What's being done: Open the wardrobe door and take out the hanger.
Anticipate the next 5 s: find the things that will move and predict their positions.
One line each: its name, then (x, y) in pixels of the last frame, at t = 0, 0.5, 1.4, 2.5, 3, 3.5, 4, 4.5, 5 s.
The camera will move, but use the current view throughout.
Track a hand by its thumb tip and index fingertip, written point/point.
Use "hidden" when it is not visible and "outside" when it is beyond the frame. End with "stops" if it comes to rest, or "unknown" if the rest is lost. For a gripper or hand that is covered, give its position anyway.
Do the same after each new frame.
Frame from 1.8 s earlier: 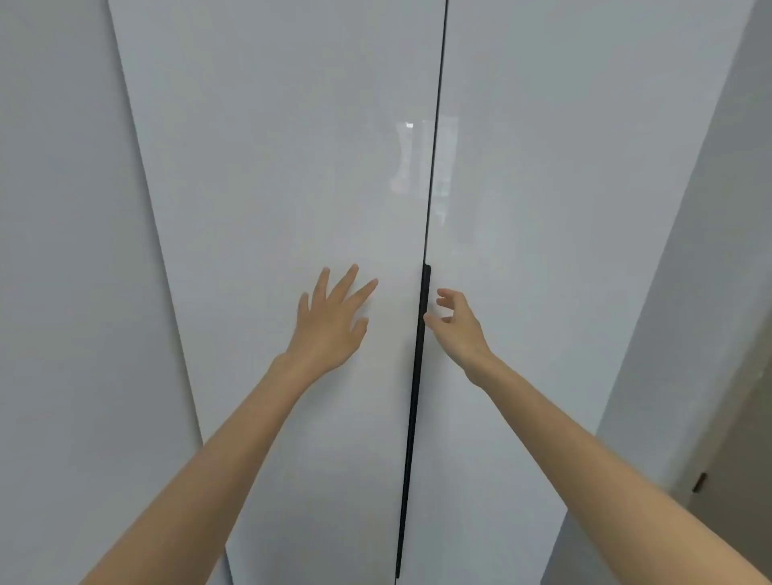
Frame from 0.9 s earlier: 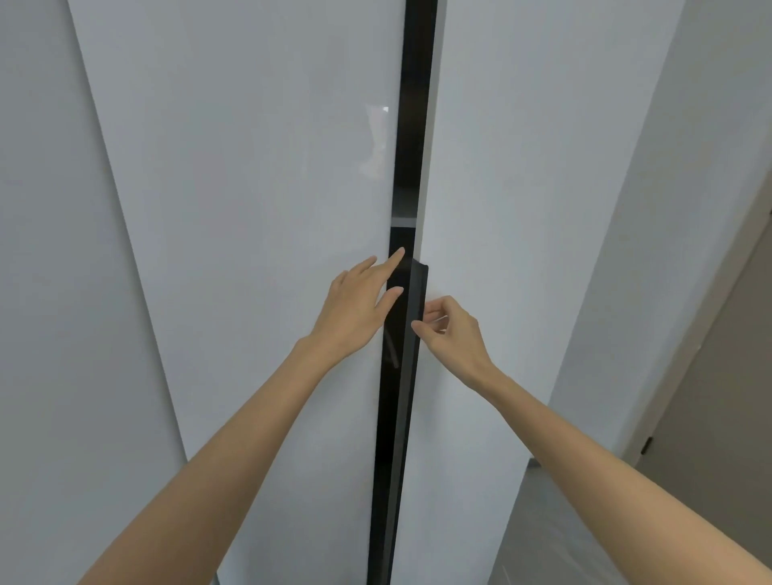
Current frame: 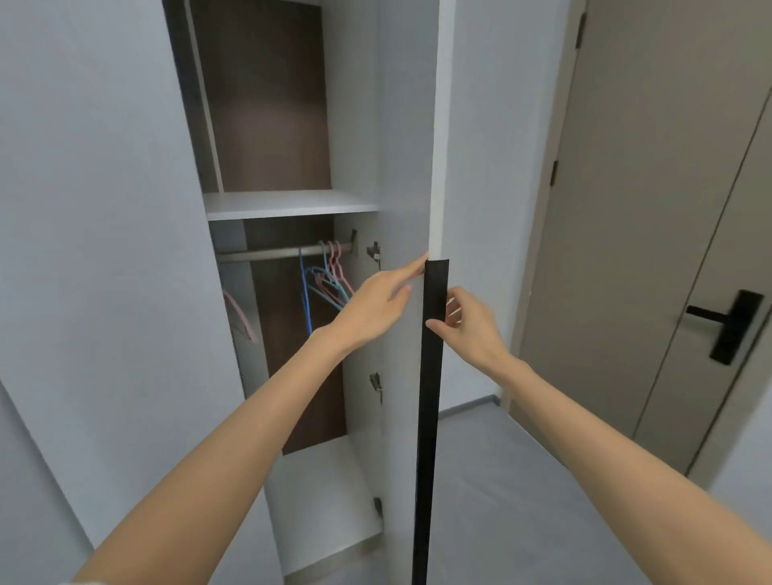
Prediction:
white wardrobe door with black handle: (410, 302) (425, 293) (405, 345) stops
plain white wardrobe door: (115, 302) (115, 302) (115, 302) (120, 322) (77, 357) outside outside outside outside
left hand: (409, 286)/(425, 251) (457, 288)/(467, 247) (236, 295)/(229, 268) (184, 306)/(170, 267) (50, 335)/(93, 323) outside outside outside (122, 340)/(130, 331)
right hand: (428, 319)/(437, 301) (472, 313)/(481, 289) (309, 311)/(303, 303) (204, 322)/(199, 304) (163, 383)/(115, 365) outside outside (13, 399)/outside (209, 315)/(199, 299)

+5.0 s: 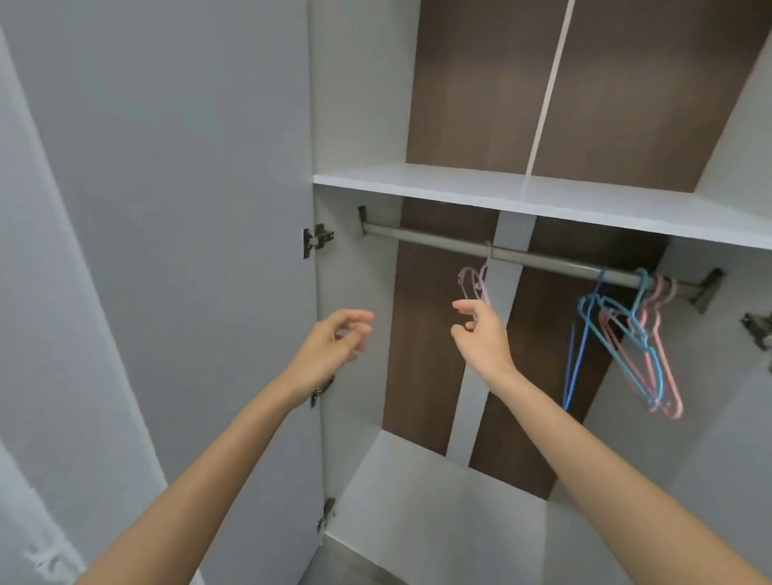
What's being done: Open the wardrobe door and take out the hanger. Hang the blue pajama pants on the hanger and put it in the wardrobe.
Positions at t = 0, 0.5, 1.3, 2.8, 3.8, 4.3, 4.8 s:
light pink plastic hanger: (476, 289) (478, 300) (472, 296) (415, 479) outside outside outside
left hand: (364, 325)/(376, 317) (420, 283)/(431, 279) (429, 272)/(440, 268) (392, 444)/(397, 440) outside outside outside
right hand: (456, 325)/(454, 302) (481, 311)/(491, 296) (485, 290)/(485, 286) (424, 440)/(433, 461) outside outside outside

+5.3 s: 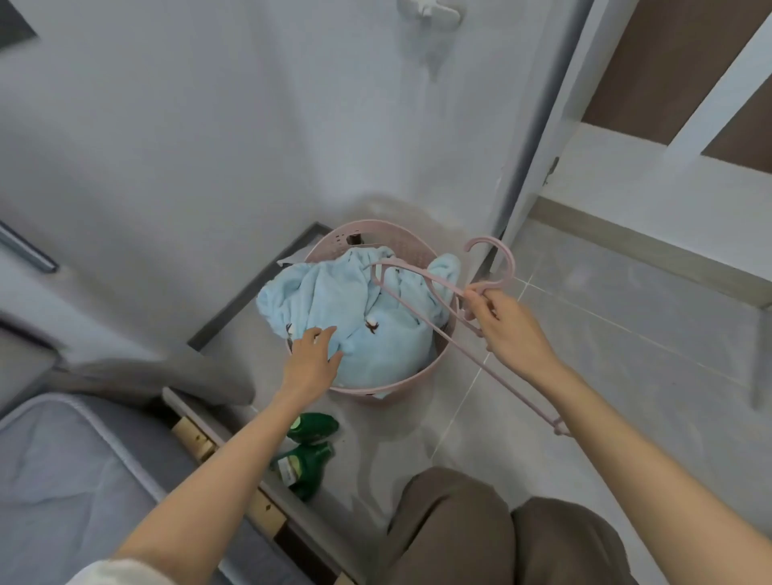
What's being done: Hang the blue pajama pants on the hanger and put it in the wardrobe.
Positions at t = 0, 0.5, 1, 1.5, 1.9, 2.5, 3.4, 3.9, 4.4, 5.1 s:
light pink plastic hanger: (458, 320) (435, 304) (474, 296) (610, 229) outside outside outside hidden hidden hidden
light blue patterned pajama pants: (362, 316) (358, 318) (382, 305) (421, 321) (436, 355) (433, 344) (359, 352) (551, 254) outside outside
left hand: (341, 348)/(331, 324) (327, 341)/(321, 317) (356, 263)/(356, 247) (508, 114)/(508, 65) (434, 177)/(458, 134) (359, 207)/(371, 200) (336, 266)/(307, 135) (545, 62)/(529, 111) unknown
right hand: (467, 290)/(460, 306) (442, 277)/(432, 283) (453, 265)/(451, 265) (495, 256)/(549, 187) (749, 64)/outside (754, 9)/outside (464, 43)/outside unknown

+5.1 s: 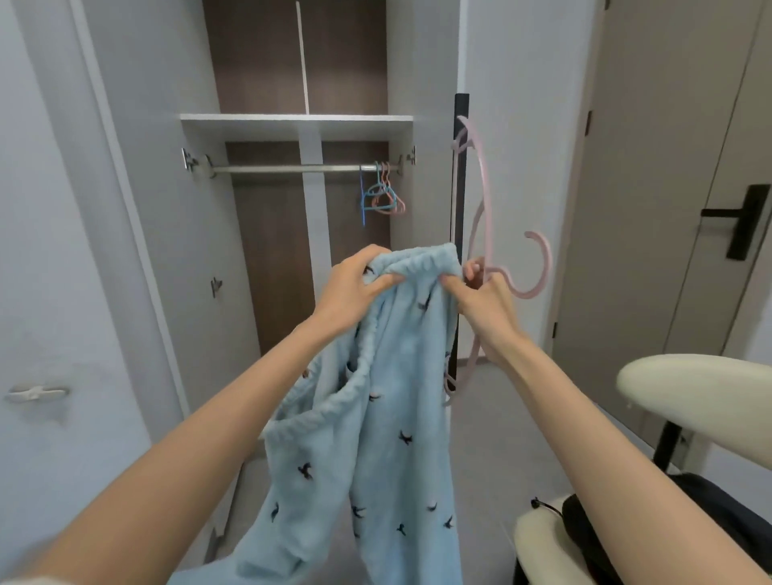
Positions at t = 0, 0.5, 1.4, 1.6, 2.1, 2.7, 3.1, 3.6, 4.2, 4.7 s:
light pink plastic hanger: (476, 259) (570, 192) (498, 362) (495, 404) (426, 370) (404, 399) (385, 377) (389, 336) (319, 254) (240, 273)
light blue patterned pajama pants: (374, 428) (428, 427) (374, 496) (355, 508) (335, 495) (304, 482) (311, 473) (308, 433) (238, 437) (204, 446)
left hand: (403, 271)/(397, 267) (405, 351)/(381, 342) (306, 329)/(317, 311) (277, 321)/(282, 319) (314, 312)/(322, 311) (317, 291)/(330, 286) (334, 273)/(352, 270) (349, 254)/(363, 237) (261, 227)/(260, 217) (177, 244)/(180, 222)
right hand: (440, 274)/(465, 285) (522, 215)/(551, 222) (479, 363)/(482, 360) (474, 405)/(468, 397) (419, 345)/(426, 362) (404, 363)/(413, 393) (374, 331)/(376, 358) (376, 276)/(377, 310) (326, 321)/(346, 319) (379, 402)/(385, 396)

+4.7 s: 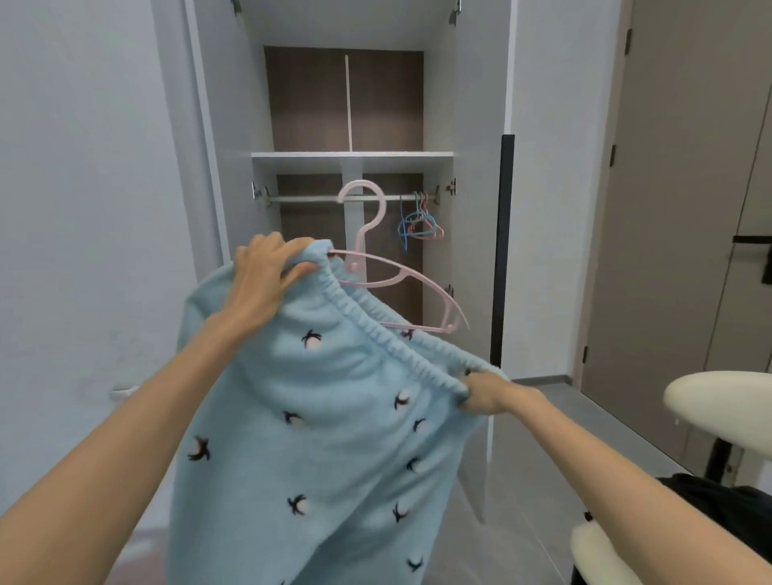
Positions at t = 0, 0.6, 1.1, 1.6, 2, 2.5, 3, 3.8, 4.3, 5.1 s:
light pink plastic hanger: (353, 283) (353, 321) (389, 325) (397, 343) (375, 317) (368, 310) (381, 322) (411, 354) (429, 351) (420, 323)
light blue patterned pajama pants: (320, 428) (361, 450) (396, 440) (395, 451) (382, 445) (368, 444) (380, 451) (418, 483) (429, 466) (423, 458)
left hand: (311, 259)/(309, 242) (309, 315)/(307, 304) (353, 329)/(353, 321) (366, 348)/(345, 343) (345, 316)/(327, 333) (333, 312)/(321, 332) (345, 324)/(340, 324) (372, 330)/(372, 342) (325, 299)/(333, 319) (363, 307)/(356, 309)
right hand: (458, 399)/(459, 397) (479, 355)/(475, 367) (477, 323)/(473, 317) (483, 335)/(475, 335) (455, 347)/(438, 349) (473, 309)/(471, 290) (500, 283)/(493, 281) (440, 327)/(447, 339) (460, 327)/(459, 336) (448, 298)/(456, 312)

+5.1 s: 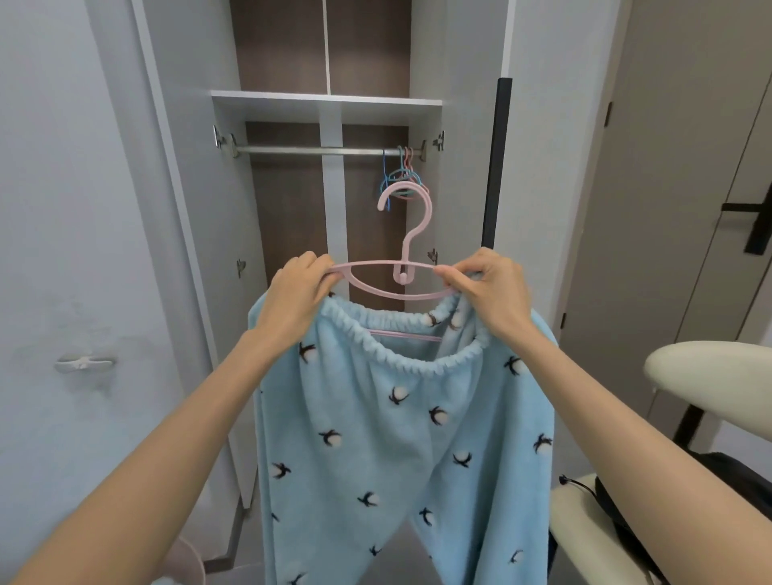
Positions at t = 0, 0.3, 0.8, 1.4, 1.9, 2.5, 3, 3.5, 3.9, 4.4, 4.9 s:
light pink plastic hanger: (402, 292) (391, 262) (380, 145) (387, 39) (403, 82) (416, 91) (403, 91) (427, 83) (422, 89) (393, 104) (351, 127)
light blue patterned pajama pants: (402, 440) (391, 389) (372, 234) (383, 133) (411, 166) (401, 187) (403, 173) (433, 184) (436, 198) (406, 193) (355, 188)
left hand: (337, 272)/(329, 275) (315, 257)/(316, 241) (297, 146)/(271, 143) (285, 22)/(280, 38) (363, 59)/(355, 98) (383, 60)/(349, 102) (374, 62)/(338, 110) (365, 90)/(363, 94) (359, 84)/(361, 87) (340, 107)/(344, 104) (303, 134)/(305, 132)
right hand: (435, 263)/(443, 280) (416, 234)/(426, 249) (408, 118)/(414, 132) (414, 13)/(415, 28) (438, 40)/(447, 66) (489, 72)/(492, 85) (444, 74)/(459, 83) (454, 36)/(470, 61) (453, 46)/(458, 69) (417, 91)/(408, 98) (356, 127)/(351, 122)

